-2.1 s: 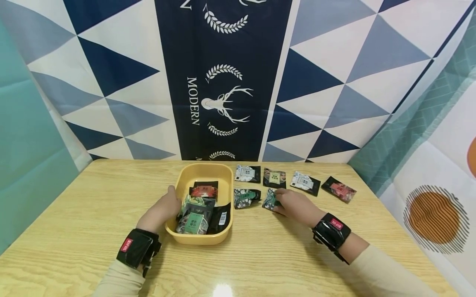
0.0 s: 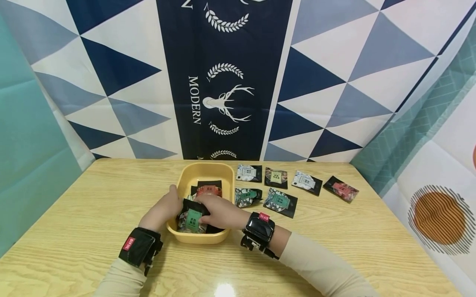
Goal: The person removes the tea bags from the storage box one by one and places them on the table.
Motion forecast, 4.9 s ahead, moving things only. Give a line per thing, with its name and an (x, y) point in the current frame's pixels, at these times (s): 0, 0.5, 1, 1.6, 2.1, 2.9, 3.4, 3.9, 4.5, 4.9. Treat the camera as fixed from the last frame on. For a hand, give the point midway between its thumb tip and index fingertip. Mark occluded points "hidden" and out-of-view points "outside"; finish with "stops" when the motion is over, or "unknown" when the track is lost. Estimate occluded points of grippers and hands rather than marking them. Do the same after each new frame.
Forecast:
dark tea bag with green label: (193, 218) (199, 215) (216, 199) (276, 185) (316, 203) (313, 207) (312, 208) (311, 211) (316, 211) (316, 211)
black tea bag with orange label: (213, 229) (213, 229) (213, 229) (213, 229) (213, 229) (213, 229) (213, 229) (213, 229) (213, 229) (220, 212)
right hand: (203, 212) (209, 205) (224, 191) (285, 180) (326, 197) (321, 201) (324, 203) (310, 192) (235, 201) (225, 208)

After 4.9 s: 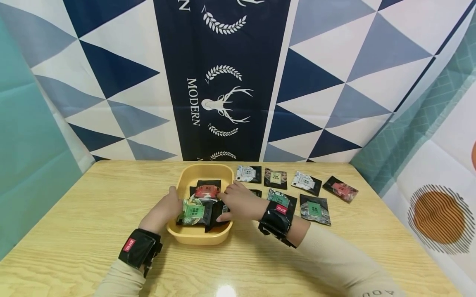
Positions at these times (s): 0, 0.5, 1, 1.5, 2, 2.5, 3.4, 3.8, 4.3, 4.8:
black tea bag with orange label: (219, 212) (217, 213) (217, 205) (221, 195) (258, 186) (294, 194) (347, 202) (347, 208) (346, 216) (349, 219)
right hand: (225, 209) (219, 203) (224, 200) (235, 196) (267, 186) (301, 190) (359, 205) (361, 214) (360, 227) (351, 220)

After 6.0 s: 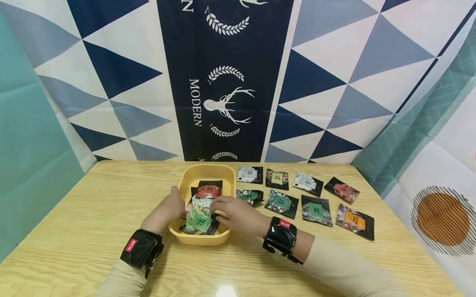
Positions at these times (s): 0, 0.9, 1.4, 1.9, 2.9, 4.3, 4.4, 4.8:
light green tea bag: (200, 220) (198, 220) (197, 221) (197, 212) (240, 187) (254, 228) stops
right hand: (221, 215) (209, 220) (209, 219) (209, 218) (250, 188) (264, 220) stops

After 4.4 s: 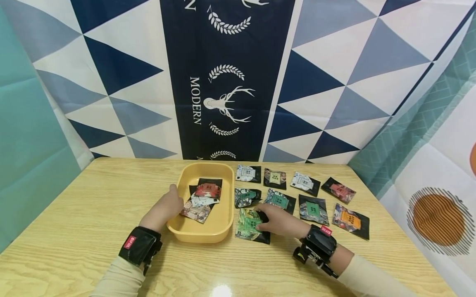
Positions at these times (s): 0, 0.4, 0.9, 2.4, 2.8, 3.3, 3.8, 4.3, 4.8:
red and black tea bag: (208, 190) (208, 190) (208, 190) (203, 189) (202, 189) (202, 193) (201, 192) (204, 192) (231, 189)
right hand: (262, 219) (261, 219) (255, 204) (213, 191) (212, 193) (215, 201) (213, 193) (219, 191) (242, 193)

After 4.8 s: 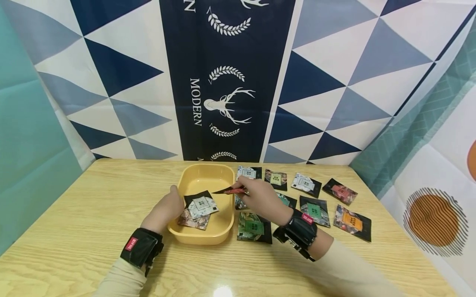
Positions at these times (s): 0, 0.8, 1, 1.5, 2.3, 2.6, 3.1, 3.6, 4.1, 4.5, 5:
red and black tea bag: (231, 191) (276, 215) (286, 220) (290, 227) (291, 238) (285, 238) (298, 226) stops
right hand: (243, 194) (284, 217) (294, 222) (303, 232) (299, 246) (292, 239) (250, 218) (222, 213) (209, 206) (208, 208) (210, 210)

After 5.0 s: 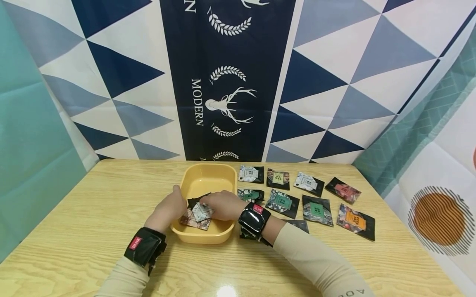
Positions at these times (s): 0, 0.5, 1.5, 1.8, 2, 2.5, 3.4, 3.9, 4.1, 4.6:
white and black tea bag: (201, 210) (202, 216) (201, 211) (205, 210) (208, 205) (228, 199) (302, 216) (329, 235) stops
right hand: (213, 210) (214, 214) (213, 211) (217, 210) (219, 206) (243, 200) (319, 218) (347, 235) (349, 237) (342, 244)

